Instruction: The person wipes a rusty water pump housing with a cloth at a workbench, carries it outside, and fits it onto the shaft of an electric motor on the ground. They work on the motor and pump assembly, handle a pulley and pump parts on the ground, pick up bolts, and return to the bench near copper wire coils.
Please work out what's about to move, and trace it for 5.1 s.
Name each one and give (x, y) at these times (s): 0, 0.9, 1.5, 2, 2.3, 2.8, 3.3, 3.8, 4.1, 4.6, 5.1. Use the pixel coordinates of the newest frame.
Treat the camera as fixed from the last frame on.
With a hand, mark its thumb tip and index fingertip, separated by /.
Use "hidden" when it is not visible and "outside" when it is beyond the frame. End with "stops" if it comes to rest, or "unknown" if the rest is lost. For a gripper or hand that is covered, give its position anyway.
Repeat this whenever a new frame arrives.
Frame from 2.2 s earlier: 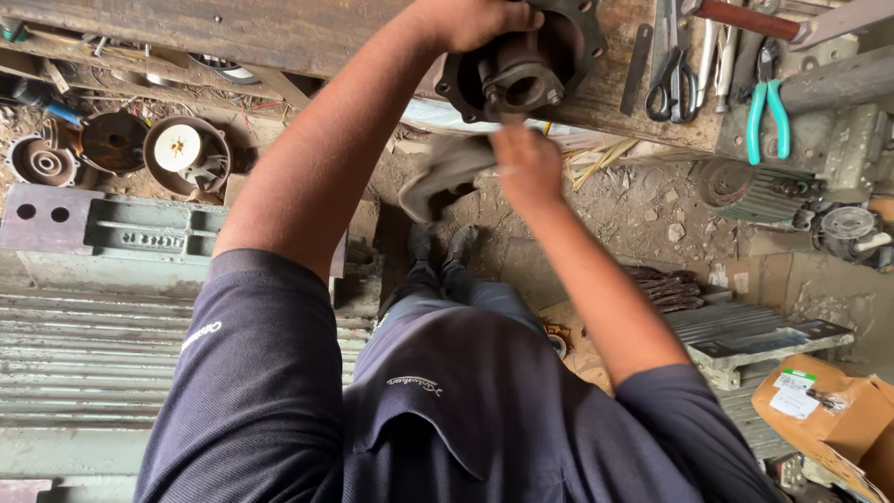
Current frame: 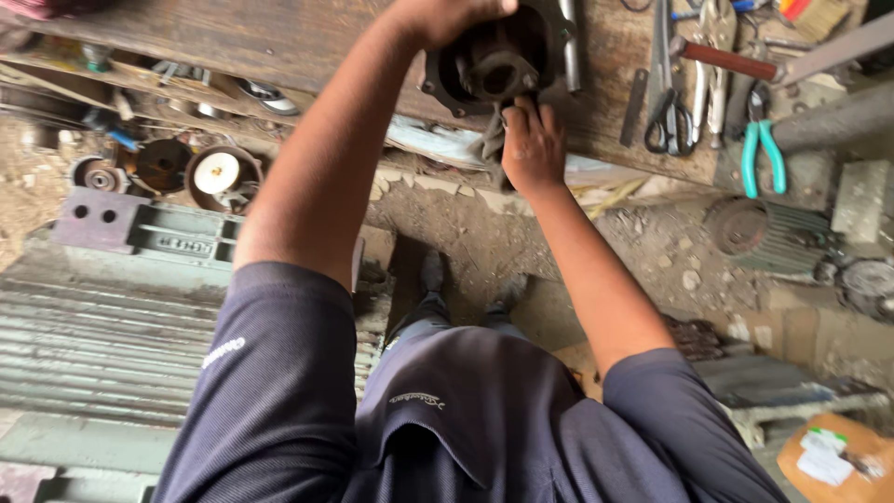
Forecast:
rusty round pump housing: hidden (505, 50) (501, 46) (505, 39) (489, 44) (484, 44) (490, 45) (499, 51) (512, 46) (521, 45) (526, 52)
grey cloth rag: (499, 140) (442, 131) (450, 145) (451, 128) (453, 152) (459, 145) (452, 154) (578, 46) (546, 38) (511, 132) (523, 116)
right hand: (512, 119)/(514, 108) (462, 140)/(474, 89) (475, 133)/(468, 100) (429, 136)/(464, 87) (472, 122)/(467, 98) (468, 129)/(463, 101) (483, 131)/(473, 112) (587, 59)/(591, 34) (531, 46)/(539, 15) (491, 95)/(510, 39) (552, 59)/(551, 28)

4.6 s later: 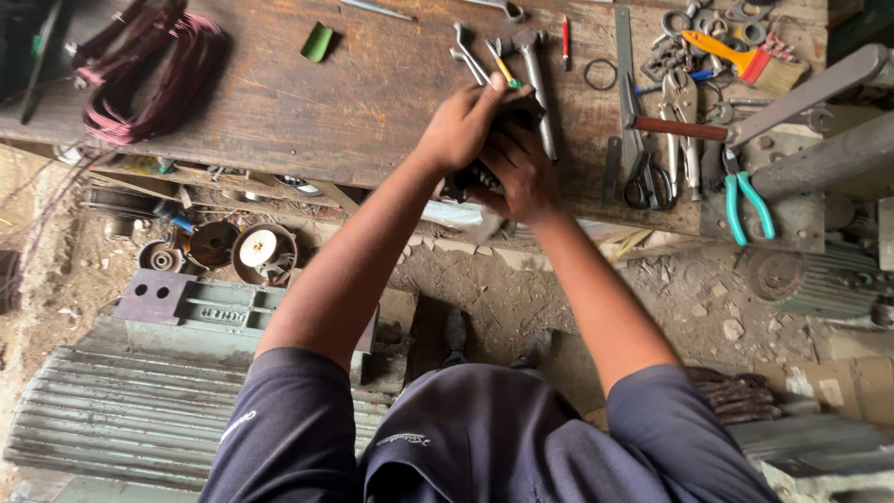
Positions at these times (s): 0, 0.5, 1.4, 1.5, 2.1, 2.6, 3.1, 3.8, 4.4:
rusty round pump housing: (496, 140) (499, 145) (460, 140) (459, 140) (470, 147) (470, 150) (466, 152) (490, 158) (505, 151)
grey cloth rag: (492, 210) (508, 194) (483, 190) (512, 169) (425, 234) (429, 237) (442, 267) (484, 245) (630, 269)
left hand: (498, 80)/(498, 94) (497, 84)/(494, 97) (450, 93)/(443, 82) (448, 96)/(441, 85) (458, 106)/(447, 95) (456, 108)/(447, 97) (450, 107)/(440, 97) (491, 110)/(480, 97) (505, 138)/(513, 108)
right hand: (472, 181)/(483, 138) (526, 147)/(525, 122) (471, 190)/(489, 162) (473, 202)/(484, 169) (430, 222)/(437, 187) (435, 227)/(441, 196) (451, 244)/(431, 226) (512, 233)/(500, 222) (638, 256)/(646, 233)

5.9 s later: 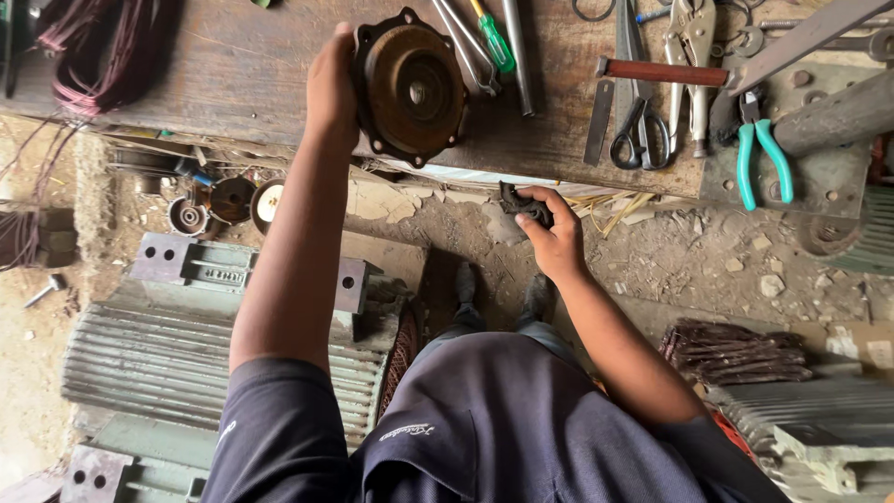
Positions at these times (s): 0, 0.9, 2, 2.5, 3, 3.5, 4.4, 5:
rusty round pump housing: (411, 89) (457, 91) (488, 105) (484, 98) (490, 93) (483, 91) (388, 415) outside
grey cloth rag: (522, 208) (443, 176) (460, 185) (488, 141) (462, 176) (510, 124) (470, 98) hidden
left hand: (346, 39)/(363, 30) (453, 41)/(447, 19) (498, 79)/(497, 57) (488, 58)/(485, 40) (490, 55)/(487, 36) (483, 53)/(479, 31) (385, 428)/(381, 434) outside
right hand: (520, 219)/(523, 196) (468, 159)/(460, 138) (475, 172)/(479, 146) (497, 156)/(490, 132) (479, 160)/(489, 124) (508, 163)/(503, 129) (484, 54)/(494, 24) outside

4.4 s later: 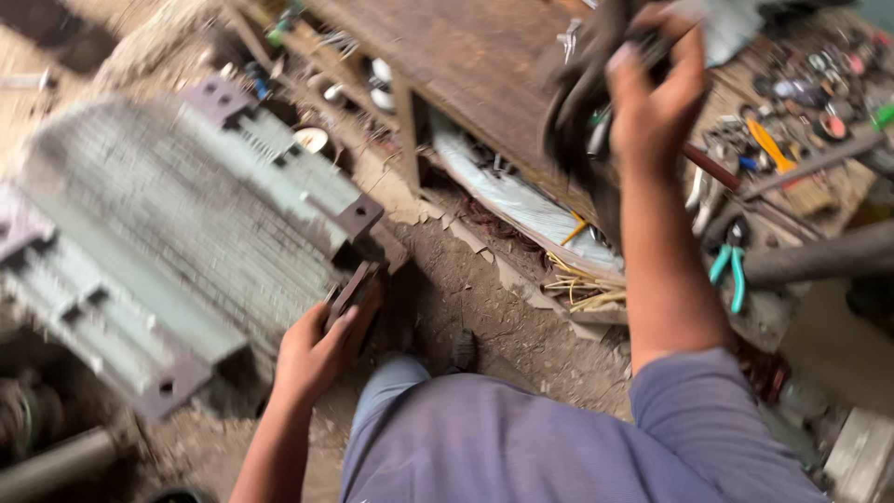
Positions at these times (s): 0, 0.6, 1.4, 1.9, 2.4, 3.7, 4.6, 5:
rusty round pump housing: (358, 307) outside outside outside outside outside outside outside
left hand: (352, 312)/(337, 323) outside outside outside outside outside outside outside
right hand: (622, 67)/(642, 50) (212, 432)/(202, 424) outside outside outside outside outside outside

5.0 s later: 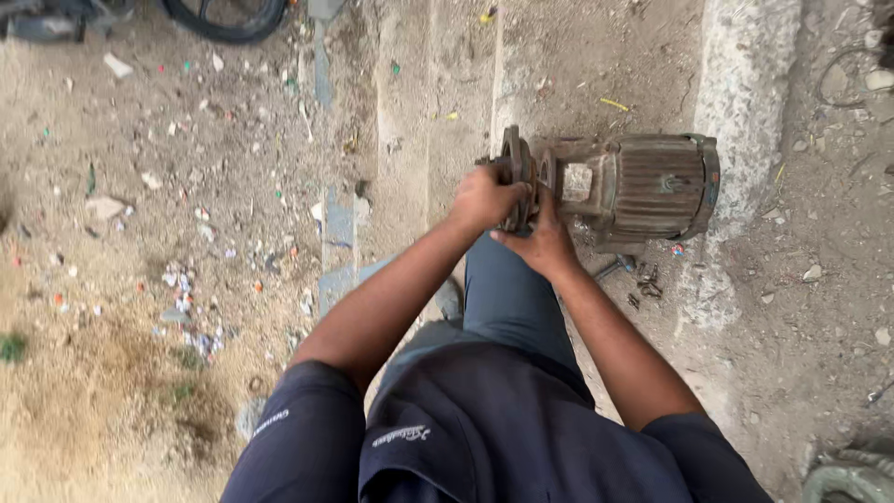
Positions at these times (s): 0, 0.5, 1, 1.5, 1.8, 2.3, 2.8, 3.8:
rusty round pump housing: (514, 182) (498, 171) (510, 164) (486, 184) (481, 182) (458, 203) (451, 219) (482, 185)
left hand: (528, 187)/(514, 180) (465, 115)/(458, 130) (504, 153)/(492, 142) (481, 174)/(504, 168) (483, 171)/(504, 190) (482, 199)/(487, 193) (460, 164)/(459, 194) (498, 153)/(487, 181)
right hand: (487, 232)/(528, 173) (499, 211)/(514, 175) (495, 199)/(524, 175) (494, 209)/(513, 211) (505, 217)/(515, 203) (474, 238)/(488, 231) (472, 256)/(484, 248) (496, 217)/(502, 215)

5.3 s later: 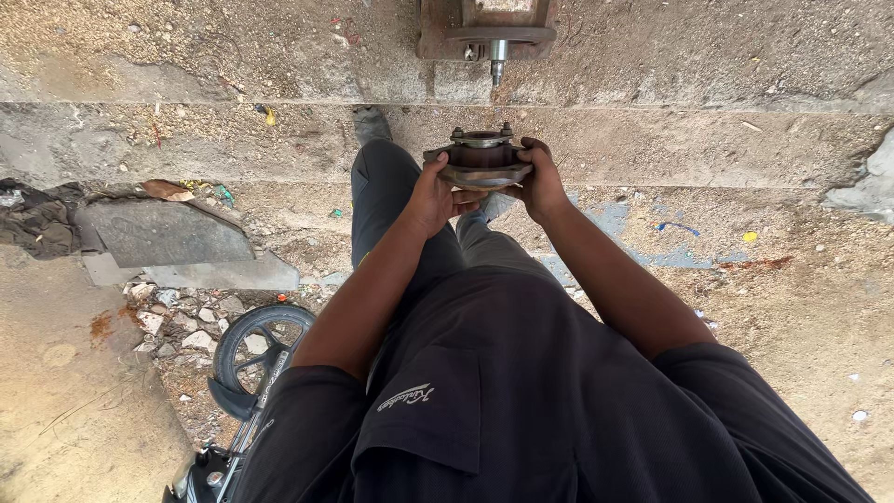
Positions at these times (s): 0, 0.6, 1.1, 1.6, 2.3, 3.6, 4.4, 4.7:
rusty round pump housing: (479, 161) (472, 166) (475, 172) (481, 179) (484, 177) (499, 139) (495, 133) (495, 126)
left hand: (445, 145)/(481, 156) (440, 155)/(471, 160) (446, 158)/(475, 173) (446, 164)/(479, 176) (454, 164)/(485, 175) (470, 116)/(496, 136) stops
right hand: (521, 144)/(516, 129) (518, 144)/(510, 133) (511, 167)/(515, 144) (508, 188)/(516, 143) (507, 214)/(507, 150) (546, 118)/(540, 114) (532, 130)/(543, 125) (533, 123)/(545, 120)

